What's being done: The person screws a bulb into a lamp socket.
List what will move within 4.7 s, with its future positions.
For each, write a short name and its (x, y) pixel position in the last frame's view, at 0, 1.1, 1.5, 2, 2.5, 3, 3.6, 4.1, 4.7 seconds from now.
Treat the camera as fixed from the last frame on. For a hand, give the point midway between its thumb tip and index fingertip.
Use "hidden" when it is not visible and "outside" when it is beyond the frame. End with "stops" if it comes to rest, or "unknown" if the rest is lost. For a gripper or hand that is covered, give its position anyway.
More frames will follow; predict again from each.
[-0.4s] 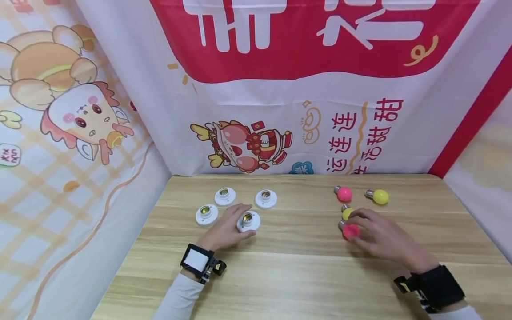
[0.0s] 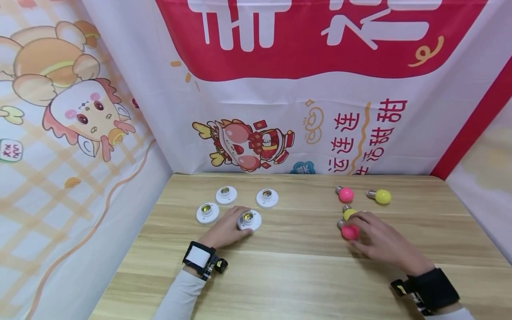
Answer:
white round lamp socket: (250, 220) (249, 222) (250, 222) (250, 220) (250, 221) (251, 222) (258, 224) (264, 224) (273, 226)
pink light bulb: (350, 231) (349, 233) (348, 232) (346, 230) (344, 224) (340, 218) (335, 214) (334, 210) (328, 210)
left hand: (248, 219) (248, 222) (249, 222) (248, 221) (249, 221) (250, 224) (258, 224) (264, 224) (271, 226)
right hand: (343, 235) (342, 235) (341, 235) (338, 232) (335, 227) (332, 220) (327, 214) (326, 213) (320, 211)

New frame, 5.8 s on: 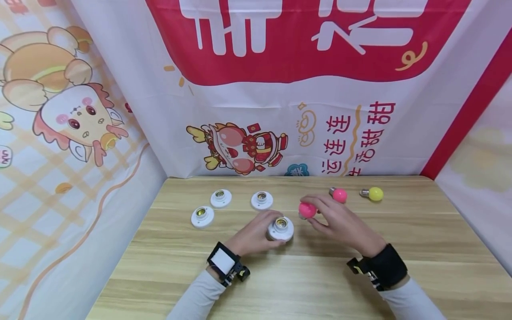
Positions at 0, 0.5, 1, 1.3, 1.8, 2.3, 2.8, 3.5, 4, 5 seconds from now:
white round lamp socket: (281, 228) (288, 229) (294, 231) (294, 232) stops
pink light bulb: (307, 210) (303, 211) (299, 215) (298, 218) stops
left hand: (280, 229) (287, 229) (293, 229) (295, 226) (295, 225) (296, 228) stops
right hand: (301, 211) (296, 212) (293, 216) (291, 218) (291, 218) (291, 219) (292, 223) stops

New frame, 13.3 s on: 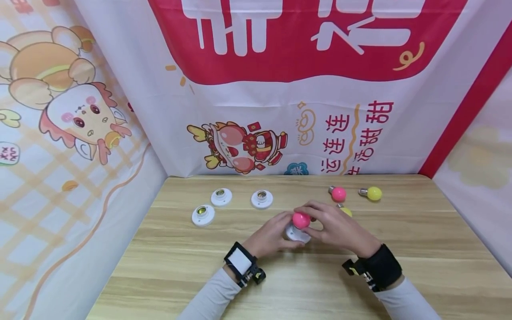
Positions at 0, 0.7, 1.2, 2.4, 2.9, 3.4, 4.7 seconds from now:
white round lamp socket: (298, 234) (301, 231) (302, 228) (321, 226) stops
pink light bulb: (302, 220) (304, 216) (306, 213) (324, 213) stops
left hand: (300, 227) (304, 226) (304, 223) (309, 230) (310, 232) (298, 220) (262, 197)
right hand: (294, 222) (296, 218) (299, 215) (318, 213) (320, 213) (325, 212) (333, 216)

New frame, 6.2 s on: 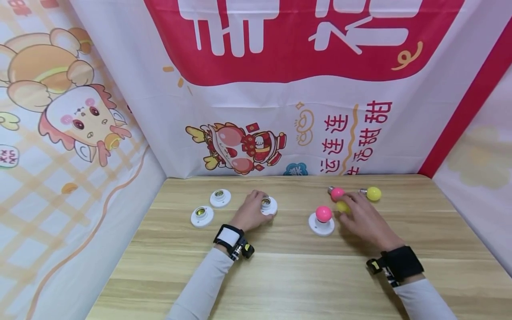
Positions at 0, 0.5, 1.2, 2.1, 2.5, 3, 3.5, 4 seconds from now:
white round lamp socket: (268, 205) (280, 211) (295, 215) (302, 219) (303, 222) stops
yellow light bulb: (342, 207) (339, 202) (331, 198) (315, 203) (309, 208) stops
left hand: (267, 206) (279, 211) (293, 216) (301, 218) stops
right hand: (335, 206) (330, 202) (324, 197) (307, 204) (301, 209) stops

